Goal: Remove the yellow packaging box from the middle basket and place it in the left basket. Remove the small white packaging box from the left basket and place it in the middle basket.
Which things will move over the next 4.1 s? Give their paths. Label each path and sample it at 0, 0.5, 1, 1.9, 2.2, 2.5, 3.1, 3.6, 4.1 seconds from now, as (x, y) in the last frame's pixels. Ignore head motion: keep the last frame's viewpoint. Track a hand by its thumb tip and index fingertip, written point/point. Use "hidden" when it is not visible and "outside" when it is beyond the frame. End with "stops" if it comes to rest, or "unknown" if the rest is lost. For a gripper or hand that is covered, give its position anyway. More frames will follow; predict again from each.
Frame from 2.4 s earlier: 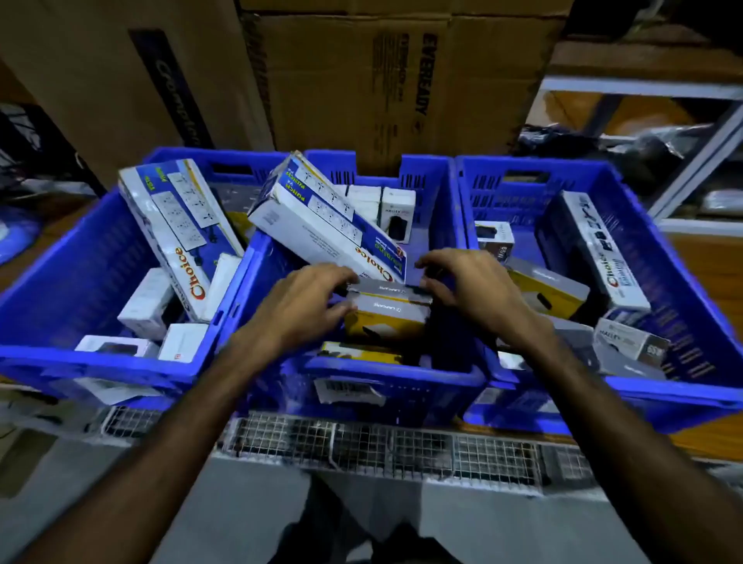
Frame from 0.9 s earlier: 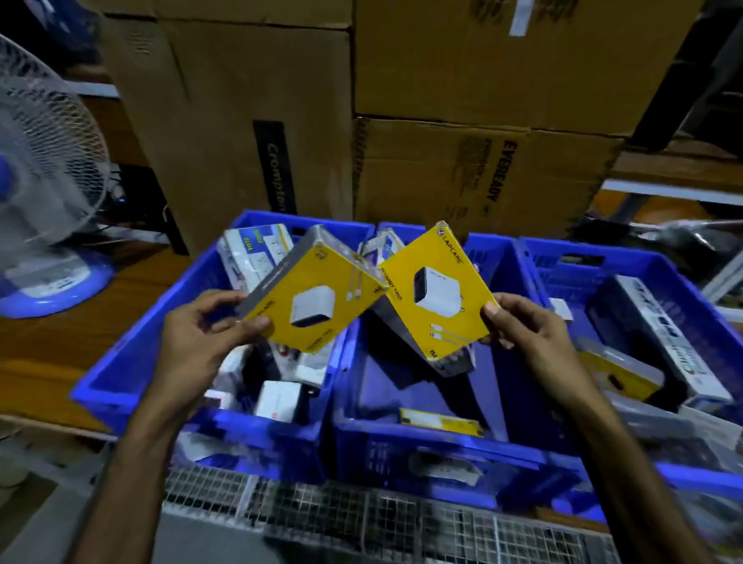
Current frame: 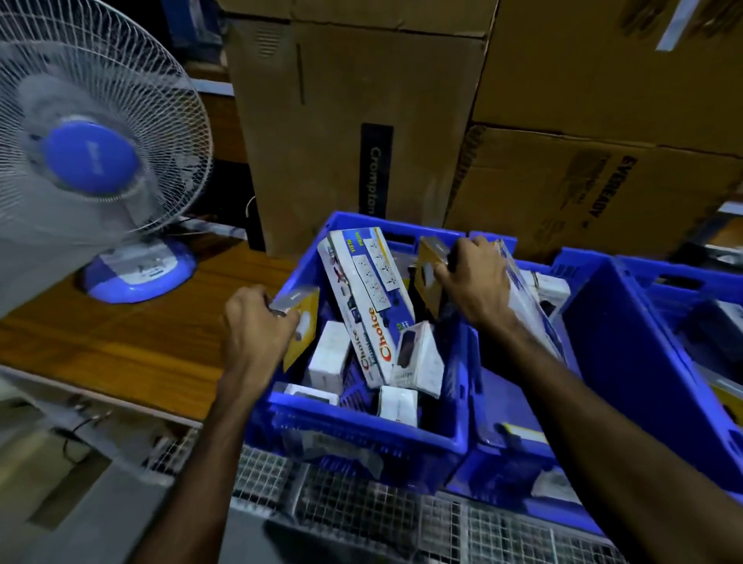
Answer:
yellow and gray charger box: (298, 326) (292, 350) stops
yellow and gray charger box: (431, 274) (426, 305) stops
small white charger box: (418, 358) (418, 358) (418, 358) (424, 348) (422, 315) (463, 325) (616, 354) stops
small white charger box: (398, 406) (398, 406) (398, 406) (398, 406) (398, 406) (398, 406) (398, 406) (414, 398) (419, 357)
left hand: (297, 312)/(273, 319) (307, 294)/(299, 298) (350, 299)/(341, 299) (434, 373)/(428, 320) (414, 310)/(404, 303) (449, 323)/(439, 316) (445, 410)/(441, 369) (428, 415)/(409, 389) (387, 362)/(385, 324)
right hand: (440, 264)/(456, 263) (431, 274)/(438, 275) (446, 361)/(446, 367) (475, 364)/(471, 367) (450, 372)/(483, 318) (480, 368)/(506, 322) (643, 371)/(676, 364) (584, 390)/(583, 383) (473, 387)/(485, 338)

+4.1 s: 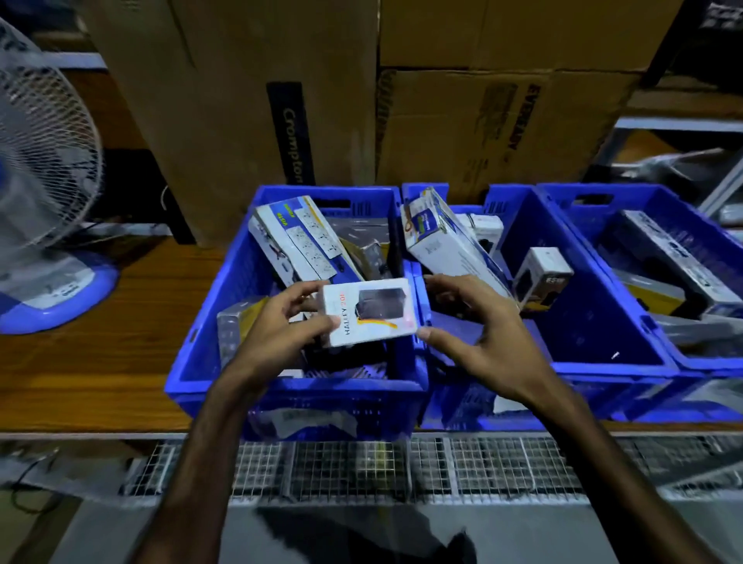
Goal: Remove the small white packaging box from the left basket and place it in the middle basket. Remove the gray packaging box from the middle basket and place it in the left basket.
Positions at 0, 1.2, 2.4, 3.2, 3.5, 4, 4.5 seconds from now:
small white charger box: (368, 312) (376, 285) (549, 302) (516, 322) (517, 324) (513, 316) (521, 326)
small white charger box: hidden hidden (499, 298) (469, 319) stops
yellow and gray charger box: (515, 358) (515, 358) (515, 358) (528, 361) (528, 360) (547, 339) (499, 261)
left hand: (337, 324)/(330, 289) (309, 323)/(287, 325) (492, 312)/(480, 276) (505, 371)/(491, 353) (506, 378)/(492, 365) (525, 360)/(504, 333) (456, 290)/(446, 260)
right hand: (420, 328)/(425, 279) (362, 294)/(394, 267) (561, 314)/(568, 285) (569, 315)/(556, 304) (580, 325)/(563, 310) (575, 321)/(559, 301) (503, 278)/(498, 237)

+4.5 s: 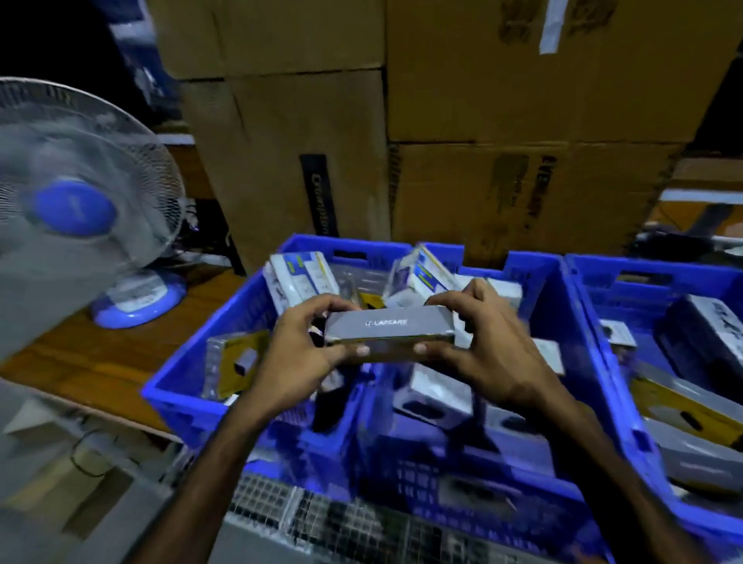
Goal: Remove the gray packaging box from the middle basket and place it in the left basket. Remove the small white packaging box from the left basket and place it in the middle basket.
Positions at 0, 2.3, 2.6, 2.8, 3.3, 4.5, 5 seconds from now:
yellow and gray charger box: (389, 330) (312, 404) stops
small white charger box: (249, 404) (249, 404) (251, 401) (272, 402) (260, 397) (322, 323) (517, 425)
right hand: (413, 348)/(423, 307) (326, 363)/(323, 363) (321, 356)/(322, 359) (319, 356)/(323, 359) (317, 357)/(321, 360) (323, 341)/(349, 308) (491, 407)/(512, 387)

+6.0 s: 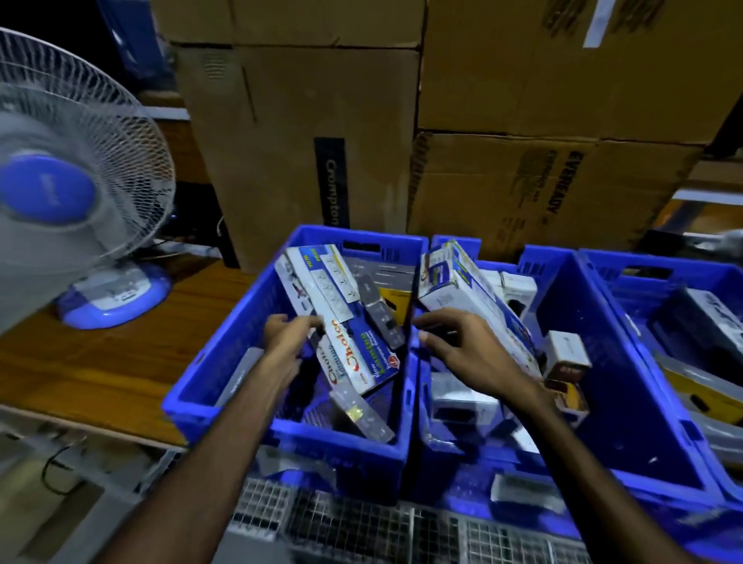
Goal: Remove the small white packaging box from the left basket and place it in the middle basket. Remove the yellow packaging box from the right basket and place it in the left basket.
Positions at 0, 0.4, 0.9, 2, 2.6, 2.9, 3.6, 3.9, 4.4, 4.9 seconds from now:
long Choice power strip boxes: (334, 316) (327, 314) (273, 304) (271, 342) (271, 342) (276, 332) (292, 334) stops
left hand: (324, 318)/(304, 317) (339, 321)/(322, 317) (286, 305)/(255, 280) (237, 323)/(237, 316) (271, 335)/(274, 328) (240, 318)/(245, 309) (318, 345)/(320, 338) (429, 376)/(435, 368) (716, 432)/(719, 425) (730, 366)/(731, 355)
right hand: (420, 332)/(414, 325) (386, 329)/(383, 324) (373, 327)/(372, 323) (286, 350)/(297, 346) (281, 377)/(302, 363) (241, 374)/(283, 325) (332, 363)/(349, 354) (500, 396)/(496, 387) outside outside

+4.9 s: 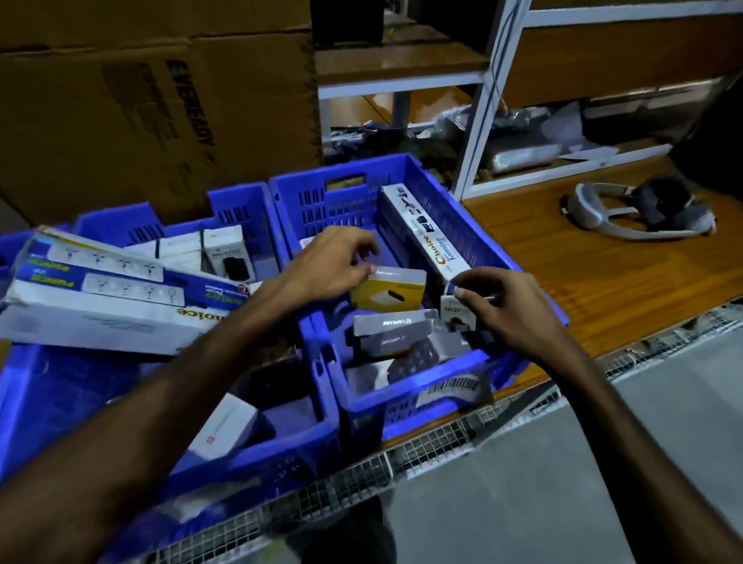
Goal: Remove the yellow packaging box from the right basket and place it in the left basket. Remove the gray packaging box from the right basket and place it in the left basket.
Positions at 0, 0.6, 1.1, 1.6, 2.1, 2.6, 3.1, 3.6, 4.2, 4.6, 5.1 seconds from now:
yellow and gray charger box: (389, 290) (389, 285) (353, 217) (219, 263) outside outside outside outside stops
yellow and gray charger box: (392, 322) (390, 320) (400, 294) (379, 226) outside outside outside outside hidden hidden hidden
yellow and gray charger box: (397, 341) (397, 341) (397, 341) (397, 341) (397, 341) (397, 341) (397, 341) (397, 341) (397, 341) (414, 332) (436, 321)
yellow and gray charger box: (430, 354) (430, 354) (430, 354) (430, 354) (430, 354) (430, 354) (430, 354) (430, 354) (430, 354) (443, 344) (457, 336)
left hand: (372, 267)/(374, 255) (362, 289)/(368, 278) (344, 241)/(332, 228) (232, 291)/(234, 289) outside outside outside outside (370, 321)/(364, 312) (458, 362)/(443, 325) (444, 350)/(428, 336)
right hand: (457, 291)/(454, 290) (420, 320)/(388, 302) (408, 278)/(408, 265) (402, 233)/(395, 237) (48, 379)/(64, 311) outside outside (58, 378)/(40, 390) (439, 293)/(434, 289) (449, 327)/(434, 306) (398, 327)/(408, 344)

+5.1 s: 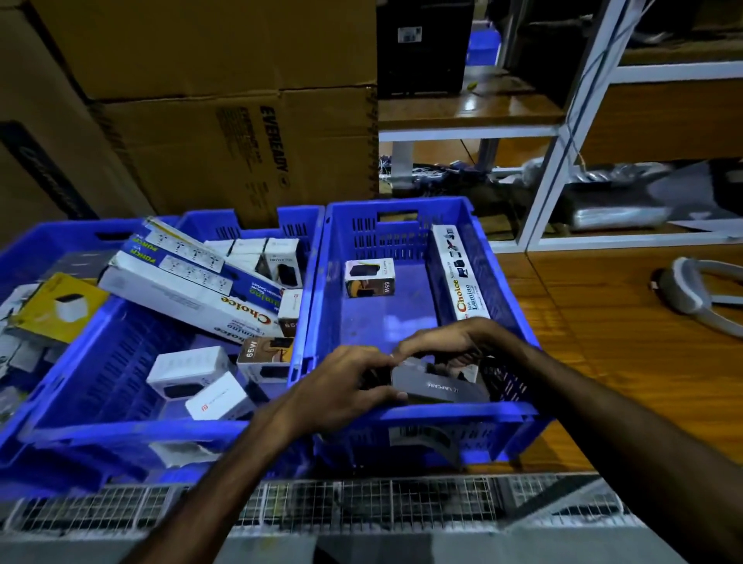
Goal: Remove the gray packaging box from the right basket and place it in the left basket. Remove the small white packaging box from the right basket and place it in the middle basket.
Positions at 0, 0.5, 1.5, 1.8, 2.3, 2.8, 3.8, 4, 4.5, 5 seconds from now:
yellow and gray charger box: (432, 365) (410, 259) (45, 310) (4, 342) (4, 345) (4, 345) hidden hidden hidden hidden
yellow and gray charger box: (439, 385) (381, 338) outside outside outside outside hidden hidden hidden hidden
small white charger box: (350, 398) (350, 398) (350, 398) (350, 398) (350, 398) (350, 398) (364, 402) (368, 403) (380, 366) (315, 305)
small white charger box: (454, 373) (454, 373) (454, 373) (454, 373) (454, 373) (454, 373) (454, 373) (458, 375) (451, 341) (386, 255)
left hand: (408, 392)/(402, 375) (317, 324)/(328, 322) outside outside outside (47, 351)/(47, 346) (395, 406)/(408, 367) (377, 409)/(401, 376) (388, 382)/(388, 351) (298, 310)/(309, 286)
right hand: (386, 360)/(397, 379) (475, 239)/(410, 259) (35, 279)/(86, 257) outside/(20, 270) (28, 321)/(55, 325) (98, 340)/(105, 351) (429, 354)/(475, 335) (418, 346)/(471, 317) (443, 319)/(474, 300) (421, 252)/(429, 247)

